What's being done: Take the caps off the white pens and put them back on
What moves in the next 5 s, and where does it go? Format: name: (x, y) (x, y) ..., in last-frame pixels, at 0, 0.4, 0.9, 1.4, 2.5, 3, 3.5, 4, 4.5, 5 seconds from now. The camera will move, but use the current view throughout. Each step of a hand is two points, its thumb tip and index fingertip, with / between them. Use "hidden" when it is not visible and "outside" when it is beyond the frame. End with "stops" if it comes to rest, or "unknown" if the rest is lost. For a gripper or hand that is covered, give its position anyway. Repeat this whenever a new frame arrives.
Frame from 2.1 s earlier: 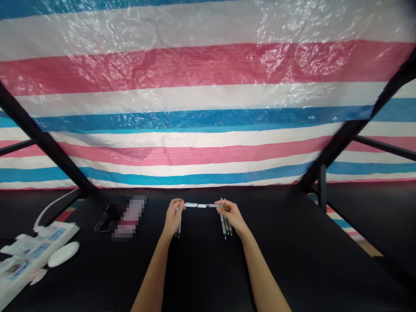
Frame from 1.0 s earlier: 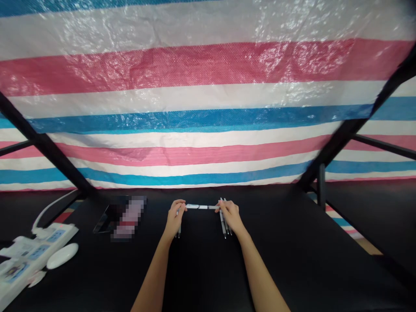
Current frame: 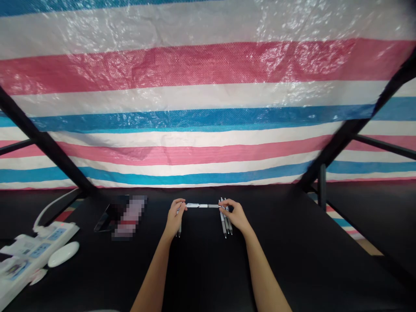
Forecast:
white pen with grey grip: (203, 205) (203, 206) (204, 207) (203, 205) (203, 207) (200, 207) (198, 206) (193, 212) (198, 221) (195, 219)
left hand: (184, 203)/(186, 210) (185, 203)/(188, 211) (185, 202)/(188, 211) (185, 202)/(187, 210) (184, 202)/(186, 210) (183, 201)/(184, 210) (187, 201)/(186, 203) (184, 200)/(181, 191) (194, 203)/(194, 195) (189, 202)/(185, 191)
right hand: (220, 208)/(219, 205) (221, 202)/(219, 210) (221, 209)/(219, 206) (220, 204)/(218, 208) (219, 206)/(217, 209) (215, 208)/(214, 210) (214, 210)/(213, 209) (214, 208)/(213, 207) (233, 195)/(230, 199) (237, 193)/(234, 199)

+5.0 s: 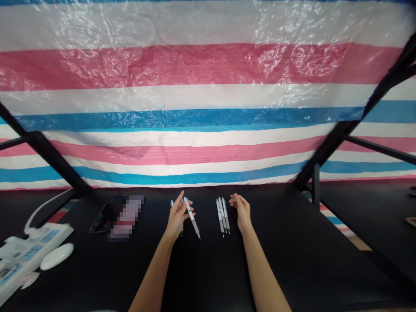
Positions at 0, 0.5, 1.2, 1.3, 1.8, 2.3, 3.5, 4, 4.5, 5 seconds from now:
white pen with grey grip: (192, 218) (195, 223) (194, 221) (193, 222) (193, 223) (192, 222) (172, 220) (177, 219) (178, 213) (178, 213)
left hand: (187, 202)/(183, 191) (193, 204)/(193, 196) (193, 203)/(191, 194) (193, 204)/(193, 195) (193, 203)/(192, 196) (191, 203)/(191, 196) (170, 205)/(166, 198) (179, 207)/(178, 206) (180, 207)/(178, 211) (184, 203)/(186, 199)
right hand: (235, 193)/(231, 198) (235, 193)/(231, 198) (234, 193)/(231, 198) (235, 193)/(231, 198) (235, 193)/(231, 197) (235, 193)/(231, 197) (230, 197)/(237, 203) (224, 201)/(225, 201) (216, 210)/(220, 212) (209, 209)/(213, 215)

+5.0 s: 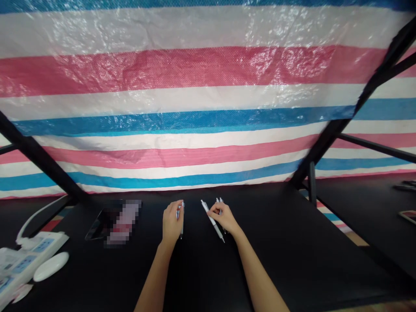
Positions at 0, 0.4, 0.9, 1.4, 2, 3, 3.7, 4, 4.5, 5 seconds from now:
white pen with grey grip: (213, 221) (211, 224) (201, 208) (201, 207) (201, 206) (199, 208) (202, 205) (199, 205) (195, 204) (196, 204)
left hand: (182, 206)/(184, 202) (197, 213)/(202, 204) (186, 207)/(188, 203) (186, 207)/(188, 207) (183, 206)/(187, 207) (181, 203)/(182, 217) (185, 206)/(186, 208) (179, 203)/(181, 211) (173, 203)/(175, 209) (174, 203)/(176, 209)
right hand: (208, 211)/(212, 217) (205, 216)/(209, 221) (211, 209)/(209, 210) (214, 205)/(211, 206) (216, 203)/(213, 204) (214, 207)/(213, 208) (217, 204)/(216, 203) (218, 204)/(217, 203) (222, 203)/(222, 201) (222, 203)/(221, 202)

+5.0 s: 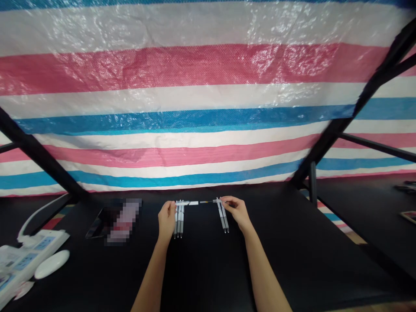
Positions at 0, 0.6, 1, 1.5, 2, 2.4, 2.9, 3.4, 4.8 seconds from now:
white pen with grey grip: (196, 203) (201, 204) (201, 204) (202, 205) (201, 204) (201, 204) (200, 204) (200, 205) (192, 214)
left hand: (174, 202)/(176, 208) (181, 203)/(183, 209) (183, 204)/(184, 208) (185, 205)/(186, 204) (184, 204)/(185, 203) (184, 204)/(185, 203) (183, 204)/(185, 203) (183, 205)/(184, 203) (187, 203)/(176, 191)
right hand: (222, 203)/(221, 201) (215, 205)/(215, 203) (214, 205)/(213, 203) (216, 200)/(213, 202) (214, 205)/(214, 201) (214, 204)/(214, 206) (214, 204)/(212, 202) (214, 204)/(213, 207) (199, 222)/(201, 229)

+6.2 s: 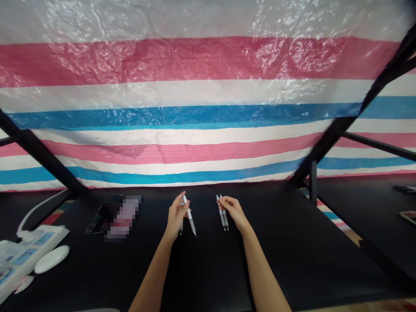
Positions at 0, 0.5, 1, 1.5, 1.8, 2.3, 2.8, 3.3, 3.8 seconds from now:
white pen with grey grip: (190, 216) (192, 217) (192, 218) (192, 222) (191, 219) (191, 220) (187, 218) (171, 217) (172, 218)
left hand: (190, 202)/(186, 191) (191, 202)/(187, 191) (191, 203)/(188, 192) (194, 205)/(192, 196) (191, 203)/(187, 190) (192, 204)/(190, 194) (189, 202)/(183, 191) (173, 201)/(169, 194) (174, 205)/(173, 198)

